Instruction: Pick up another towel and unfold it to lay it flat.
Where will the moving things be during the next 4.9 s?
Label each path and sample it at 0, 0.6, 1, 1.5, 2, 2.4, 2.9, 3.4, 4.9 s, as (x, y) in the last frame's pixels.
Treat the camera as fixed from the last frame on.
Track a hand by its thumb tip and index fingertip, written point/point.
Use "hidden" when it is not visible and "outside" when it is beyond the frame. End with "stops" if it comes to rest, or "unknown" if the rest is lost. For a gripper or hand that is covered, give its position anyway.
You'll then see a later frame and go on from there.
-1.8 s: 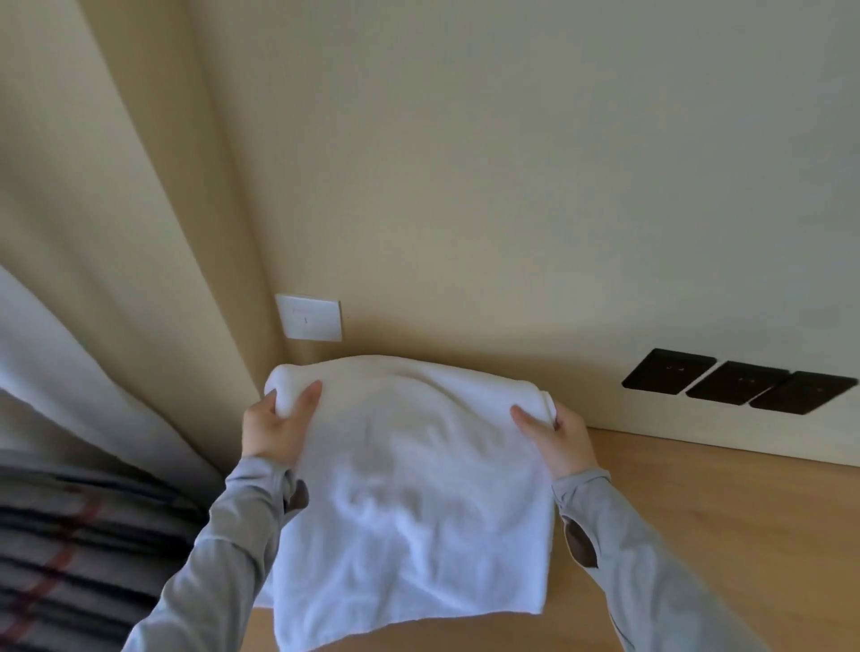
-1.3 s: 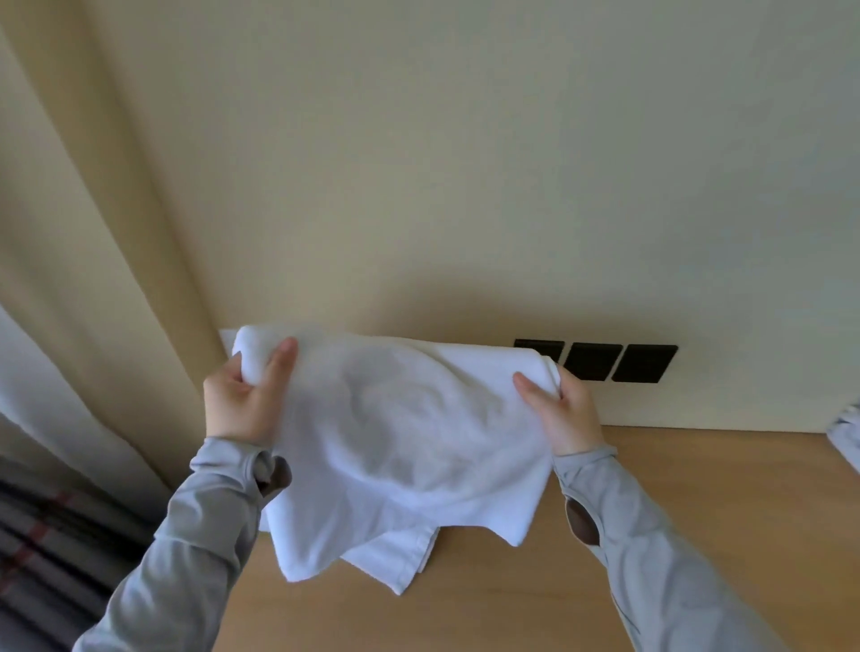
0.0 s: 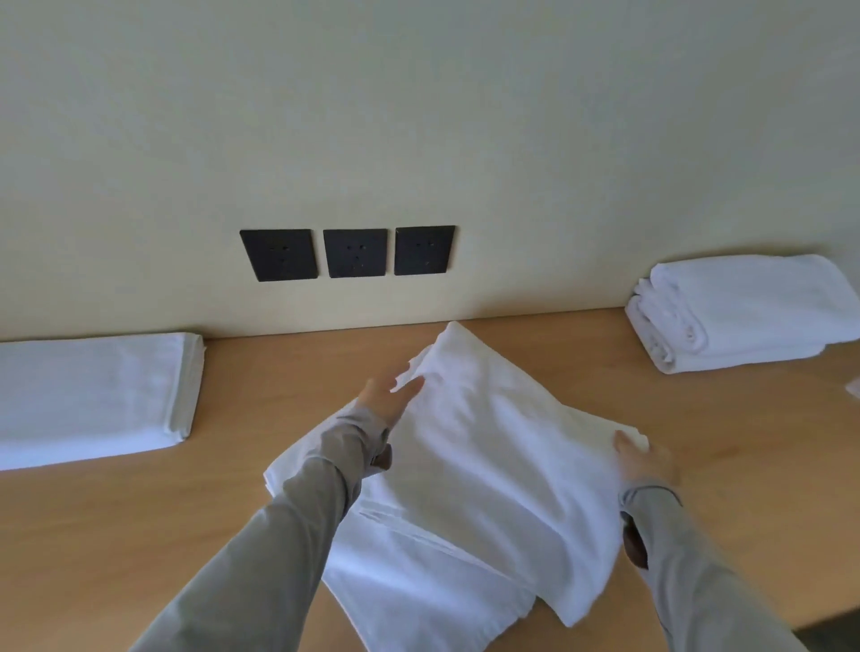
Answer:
white towel with embossed U Hotel logo: (464, 484) (477, 483) (466, 475) (480, 464) (473, 463) (470, 467) (472, 457) (437, 482) (421, 475)
left hand: (419, 381)/(406, 366) (313, 481)/(266, 489) (340, 487)/(320, 488) (294, 421)/(261, 408) (330, 444)/(283, 390) (268, 495)/(244, 493) (307, 510)/(294, 498) (322, 524)/(309, 504) (208, 581)/(224, 589)
right hand: (619, 433)/(630, 441) (389, 575)/(393, 499) (439, 449)/(431, 427) (592, 330)/(599, 328) (468, 441)/(464, 402) (488, 451)/(495, 410) (412, 459)/(406, 421) (287, 410)/(286, 391) (226, 596)/(235, 591)

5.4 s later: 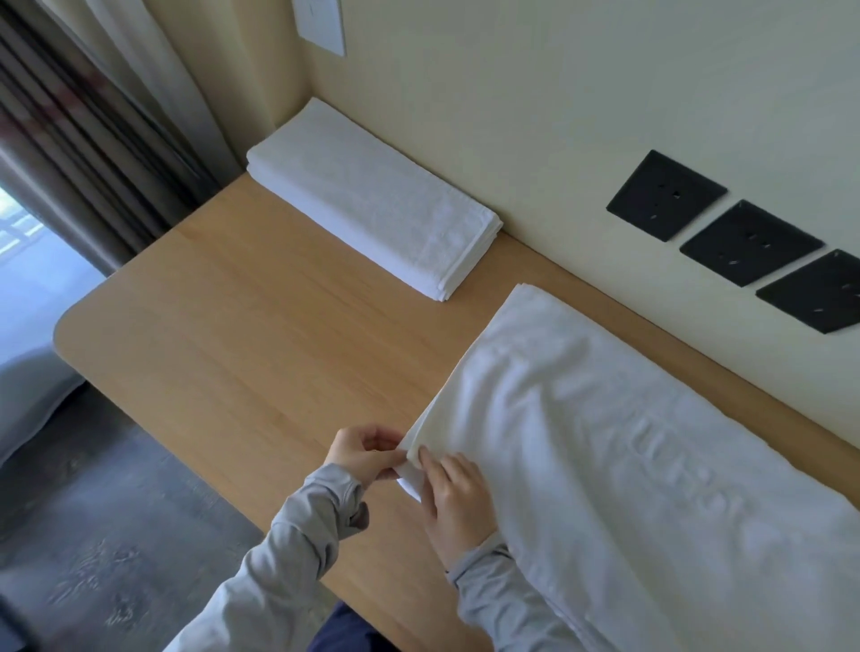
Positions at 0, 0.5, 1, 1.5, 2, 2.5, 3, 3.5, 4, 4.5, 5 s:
white towel with embossed U Hotel logo: (645, 511) (636, 506) (658, 517) (640, 511) (640, 501) (608, 505) (603, 496) (602, 491) (583, 470) (603, 450) outside
left hand: (405, 458)/(405, 448) (403, 432)/(410, 447) (419, 470)/(415, 456) (424, 473)/(413, 473) (445, 464)/(415, 473) (424, 479)/(415, 471) (428, 482)/(420, 473) (431, 489)/(424, 477) (414, 480)/(406, 469) (378, 362)/(373, 352) unknown
right hand: (427, 494)/(424, 456) (410, 478)/(416, 457) (549, 410)/(530, 405) (428, 478)/(434, 478) (453, 486)/(428, 465) (475, 412)/(438, 414) (488, 410)/(446, 411) (494, 389)/(454, 392) (541, 302)/(528, 299) (619, 268)/(644, 251) unknown

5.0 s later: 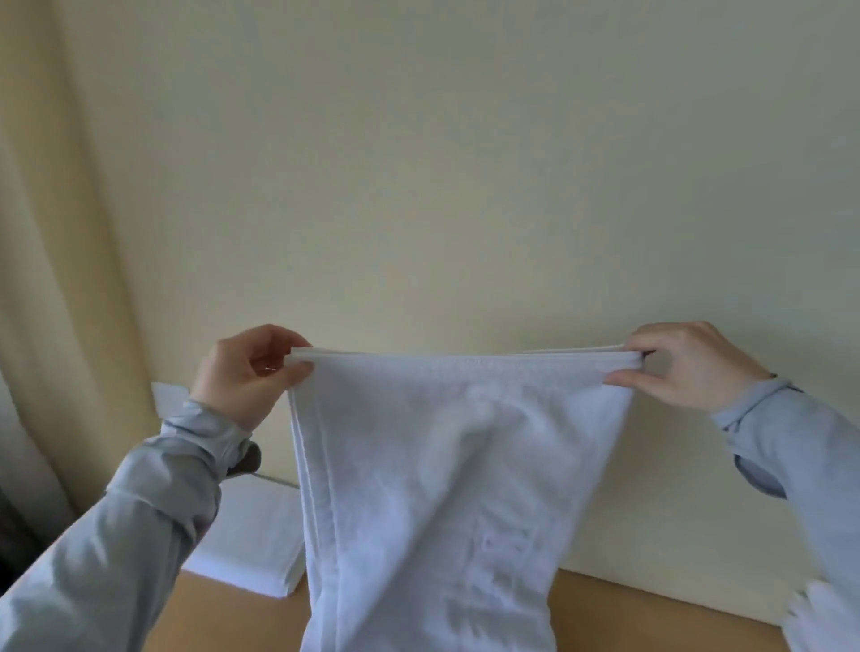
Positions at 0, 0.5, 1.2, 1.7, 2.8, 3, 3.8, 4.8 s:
white towel with embossed U Hotel logo: (443, 551) (701, 383) (789, 373) outside outside outside outside outside
left hand: (308, 357)/(314, 345) outside outside unknown
right hand: (615, 373)/(654, 369) outside outside outside unknown

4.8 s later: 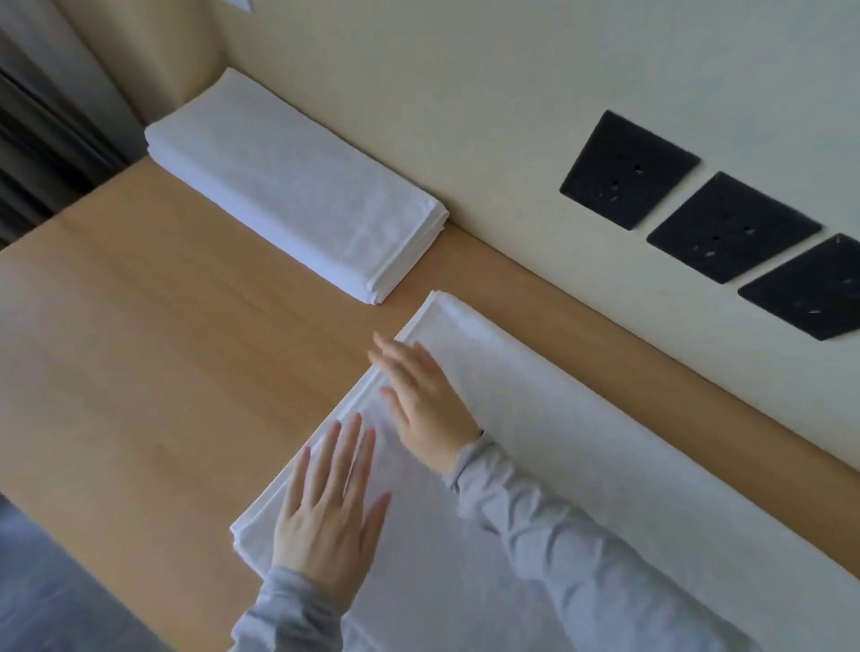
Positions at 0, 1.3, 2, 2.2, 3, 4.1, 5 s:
white towel with embossed U Hotel logo: (551, 497) (589, 602) (589, 602) (589, 602) (589, 602) (589, 602) outside
left hand: (375, 482)/(357, 438) (366, 485)/(342, 423) (509, 561)/(489, 493) (506, 563)/(488, 488) (604, 620)/(588, 540) (616, 633)/(590, 547) outside
right hand: (384, 390)/(371, 359) (393, 546)/(404, 478) (534, 610)/(552, 557) outside/(729, 619) (825, 574)/(848, 543) outside outside

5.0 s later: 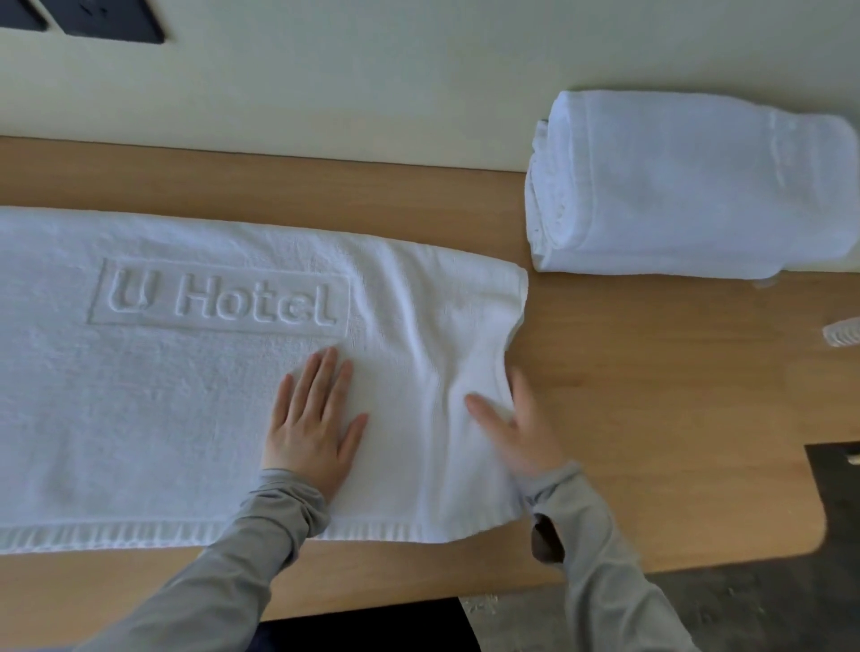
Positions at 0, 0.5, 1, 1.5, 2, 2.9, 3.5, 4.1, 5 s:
white towel with embossed U Hotel logo: (222, 383) (178, 383) (224, 391) (248, 389) (231, 389) (172, 394) (165, 398) stops
left hand: (364, 407)/(344, 365) (363, 450)/(350, 420) (524, 520)/(508, 474) (427, 448)/(405, 396) (328, 368)/(291, 321) (257, 372)/(225, 325) stops
right hand: (457, 390)/(468, 368) (391, 419)/(385, 391) (525, 500)/(526, 488) (512, 487)/(524, 501) (527, 423)/(543, 420) (468, 250)/(480, 240) (429, 305)/(462, 272) (411, 376)/(441, 337) (358, 400)/(371, 351)

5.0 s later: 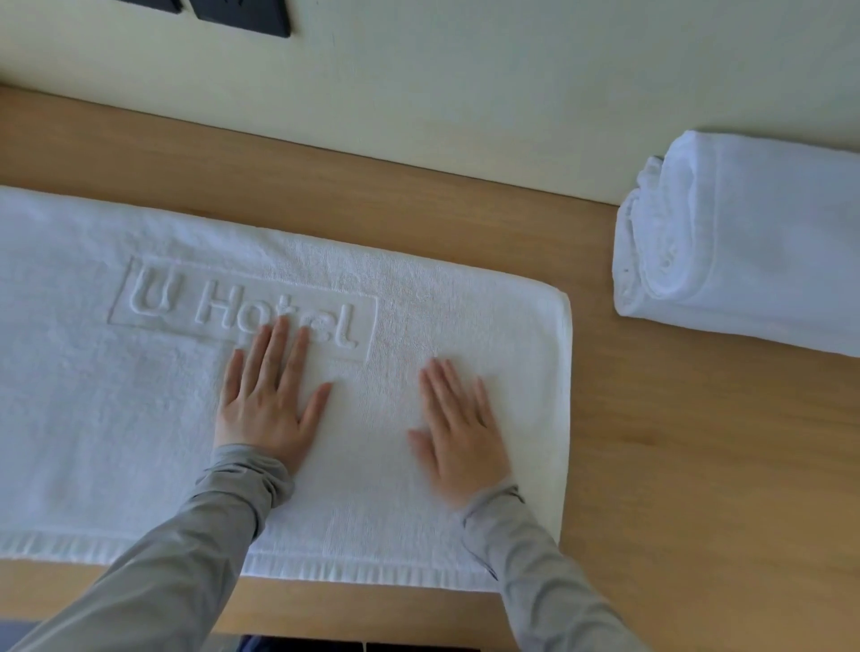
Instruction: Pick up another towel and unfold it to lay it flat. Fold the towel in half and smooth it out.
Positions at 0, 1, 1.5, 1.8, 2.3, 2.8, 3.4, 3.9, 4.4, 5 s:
white towel with embossed U Hotel logo: (235, 397) (241, 410) (250, 407) (227, 422) (1, 397) outside outside outside outside outside
left hand: (325, 383)/(299, 327) (510, 564)/(517, 515) (487, 572)/(511, 539) (449, 592)/(486, 519) outside outside outside outside outside outside
right hand: (421, 425)/(439, 374) (530, 292)/(532, 270) (542, 290)/(546, 280) (530, 240)/(520, 233) (232, 103)/(219, 78) outside outside outside outside outside

